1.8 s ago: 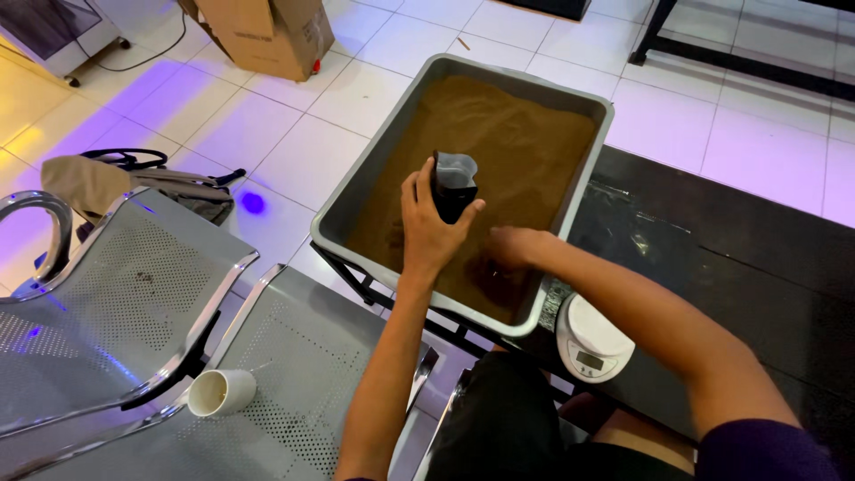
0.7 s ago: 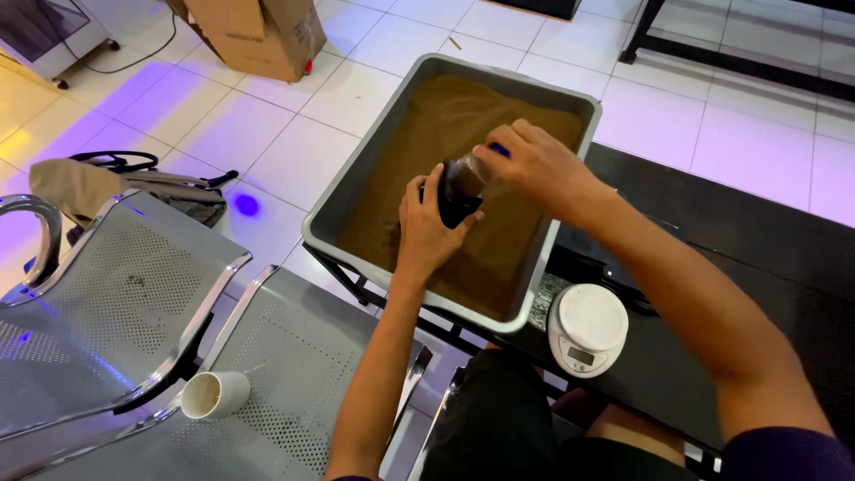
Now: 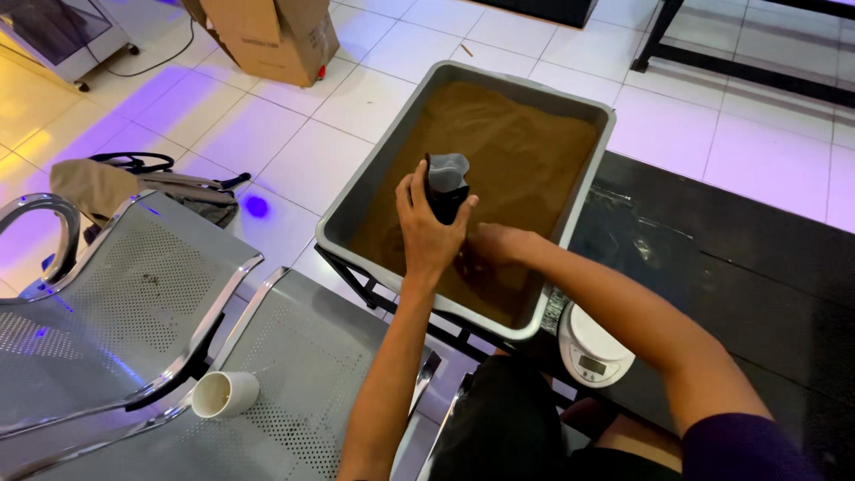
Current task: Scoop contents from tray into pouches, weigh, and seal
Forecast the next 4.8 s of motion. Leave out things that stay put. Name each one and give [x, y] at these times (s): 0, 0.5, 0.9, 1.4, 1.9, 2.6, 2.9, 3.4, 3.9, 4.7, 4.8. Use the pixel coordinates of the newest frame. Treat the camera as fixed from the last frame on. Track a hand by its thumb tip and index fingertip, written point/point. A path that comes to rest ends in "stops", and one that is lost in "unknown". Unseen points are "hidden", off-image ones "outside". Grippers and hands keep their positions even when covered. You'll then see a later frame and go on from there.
black stand-up pouch: [446, 194] [460, 199] [473, 209] [463, 204] [442, 195] [471, 207] [474, 210] [471, 207] [464, 205] [473, 210] [473, 211]
cut plastic bottle scoop with blue cap: [472, 265] [529, 174] [504, 164] [532, 150] [474, 253] [535, 154] [494, 178] [522, 171] [490, 237] [497, 173] [487, 177]
left hand: [476, 199]/[422, 161] [487, 211]/[436, 166] [498, 228]/[457, 175] [490, 214]/[443, 170] [472, 196]/[418, 163] [496, 222]/[454, 173] [498, 226]/[459, 175] [496, 221]/[454, 174] [490, 214]/[445, 169] [497, 224]/[460, 178] [498, 225]/[459, 178]
right hand: [476, 264]/[478, 256] [543, 193]/[539, 170] [533, 174]/[526, 141] [562, 156]/[550, 139] [482, 256]/[482, 242] [559, 166]/[552, 135] [523, 183]/[509, 160] [546, 173]/[541, 163] [496, 240]/[498, 226] [525, 175]/[504, 153] [526, 177]/[495, 160]

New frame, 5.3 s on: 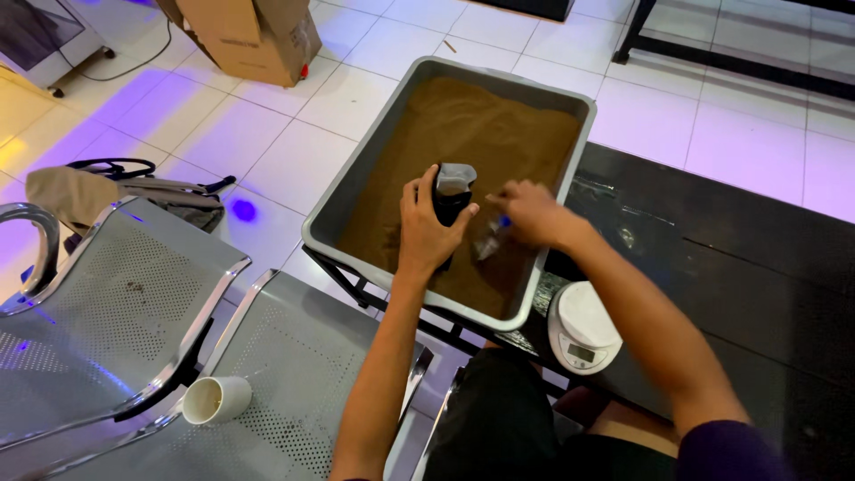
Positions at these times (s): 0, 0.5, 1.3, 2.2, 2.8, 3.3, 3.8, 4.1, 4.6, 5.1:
black stand-up pouch: [453, 199] [457, 196] [759, 337] [720, 331] [709, 308] [629, 304] [628, 296] [628, 296] [628, 296] [631, 256]
left hand: [477, 208]/[435, 166] [475, 203]/[440, 149] [741, 327]/[784, 298] [696, 321]/[701, 321] [674, 304]/[680, 298] [594, 303]/[600, 282] [572, 298]/[576, 283] [574, 300]/[578, 287] [593, 310]/[598, 289] [597, 268]/[594, 263]
right hand: [509, 232]/[496, 205] [476, 213]/[483, 209] [766, 356]/[770, 356] [742, 352]/[748, 345] [724, 338]/[730, 332] [660, 328]/[671, 308] [702, 340]/[706, 326] [700, 339]/[703, 325] [681, 331]/[684, 318] [651, 314]/[678, 281]

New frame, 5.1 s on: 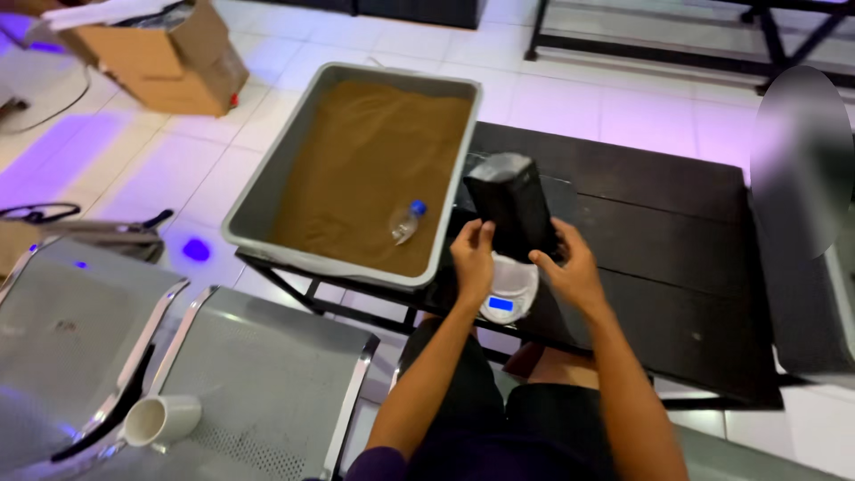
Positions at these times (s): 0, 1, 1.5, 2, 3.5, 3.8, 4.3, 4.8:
black stand-up pouch: [512, 207] [461, 171] [466, 173] [505, 191] [519, 243] [519, 243] [522, 246] [493, 207]
left hand: [488, 223]/[487, 221] [458, 196]/[453, 187] [465, 200]/[452, 189] [482, 209]/[478, 188] [469, 261]/[471, 240] [470, 262]/[473, 241] [500, 249]/[499, 241] [478, 227]/[477, 229]
right hand: [530, 252]/[550, 221] [490, 187]/[505, 143] [495, 197]/[514, 160] [538, 213]/[539, 207] [571, 272]/[570, 260] [568, 273]/[568, 262] [546, 261]/[550, 257] [512, 247]/[538, 197]

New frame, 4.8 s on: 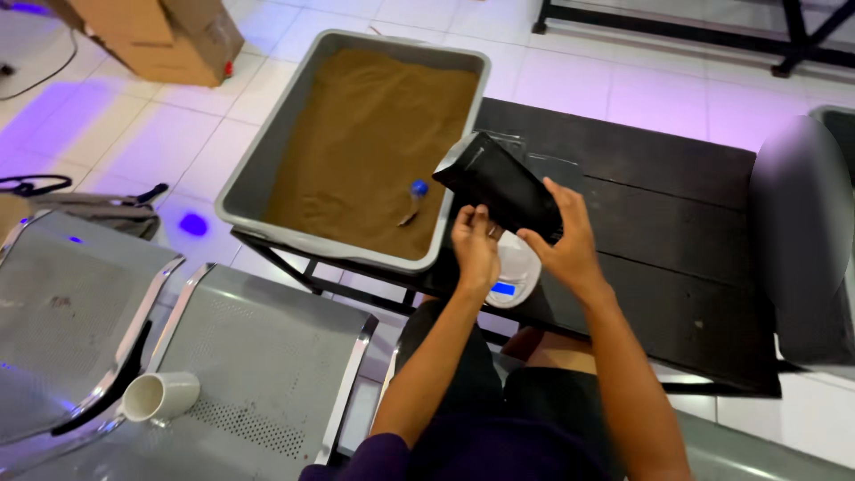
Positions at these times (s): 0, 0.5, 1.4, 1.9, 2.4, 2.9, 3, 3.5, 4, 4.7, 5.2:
black stand-up pouch: [500, 187] [469, 174] [472, 179] [514, 219] [525, 226] [525, 226] [525, 226] [525, 226] [534, 200] [340, 148] [341, 155]
cut plastic bottle scoop with blue cap: [413, 203] [413, 203] [413, 203] [413, 203] [413, 203] [413, 203] [413, 203] [413, 203] [413, 203] [414, 203] [411, 186]
left hand: [483, 207]/[481, 210] [472, 200]/[469, 190] [466, 200]/[464, 195] [483, 222]/[487, 213] [472, 232]/[477, 213] [474, 235]/[479, 218] [475, 237]/[480, 219] [497, 243]/[474, 210] [576, 231]/[492, 171] [374, 155]/[308, 110] [367, 172]/[304, 125]
right hand: [518, 229]/[547, 178] [502, 201]/[494, 153] [505, 201]/[511, 163] [536, 239]/[540, 233] [575, 256]/[572, 249] [579, 262]/[576, 255] [579, 262]/[575, 256] [554, 250]/[563, 231] [546, 218]/[552, 222] [423, 211]/[405, 183] [409, 202]/[401, 171]

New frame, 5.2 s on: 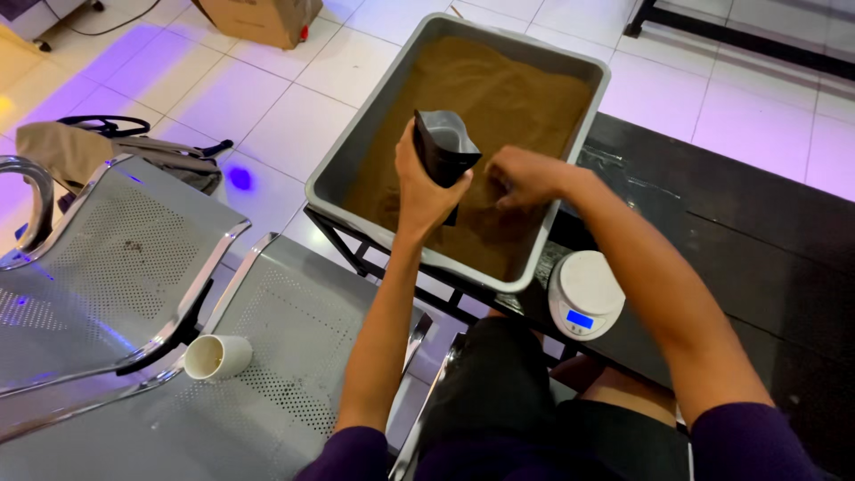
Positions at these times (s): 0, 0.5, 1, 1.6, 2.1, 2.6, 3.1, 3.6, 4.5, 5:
black stand-up pouch: [445, 156] [468, 167] [469, 163] [467, 143] [674, 203] [628, 261] [623, 257] [623, 257] [616, 234] [601, 198]
cut plastic bottle scoop with blue cap: [496, 192] [515, 107] [513, 116] [483, 205] stops
left hand: [470, 179]/[415, 119] [484, 192]/[445, 124] [484, 188]/[443, 123] [499, 161]/[428, 104] [698, 230]/[662, 156] [622, 275]/[612, 222] [535, 246]/[544, 220] [554, 254]/[564, 236] [581, 240]/[583, 238] [574, 227]/[574, 227]
right hand: [497, 212]/[492, 176] [527, 136]/[511, 87] [513, 136]/[510, 90] [487, 193]/[489, 164] [672, 237]/[681, 233] [642, 279]/[651, 266] [682, 310]/[683, 300] [678, 308]/[677, 298] [636, 281]/[660, 260] [630, 244]/[682, 192]

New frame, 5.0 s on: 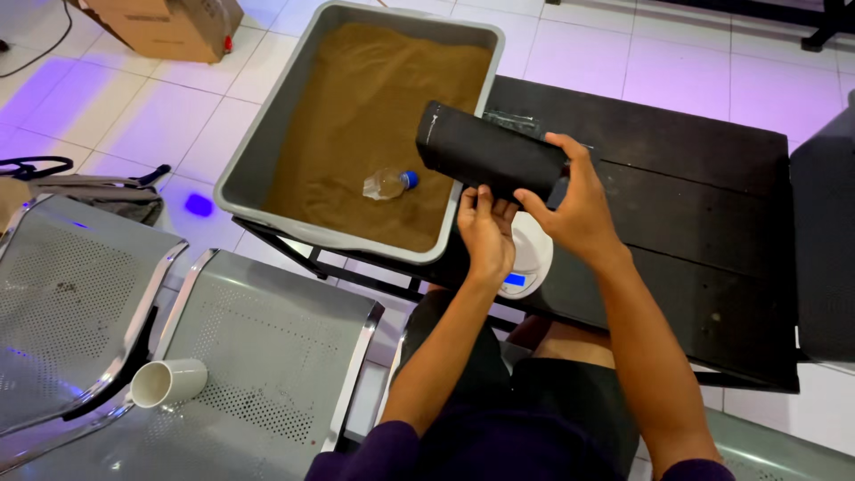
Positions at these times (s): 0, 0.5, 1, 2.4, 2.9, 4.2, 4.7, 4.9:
black stand-up pouch: [492, 154] [487, 155] [501, 179] [535, 206] [535, 206] [477, 152] [487, 160] [495, 172]
left hand: [483, 188]/[483, 188] [480, 187]/[481, 187] [477, 201]/[476, 195] [476, 217]/[483, 205] [478, 220]/[483, 206] [477, 185]/[476, 185] [472, 189]/[470, 186] [472, 193]/[468, 189]
right hand: [518, 192]/[552, 134] [513, 191]/[544, 136] [551, 211]/[553, 205] [580, 247]/[581, 243] [578, 250]/[577, 243] [501, 180]/[520, 126] [526, 189]/[544, 160] [546, 196]/[546, 187]

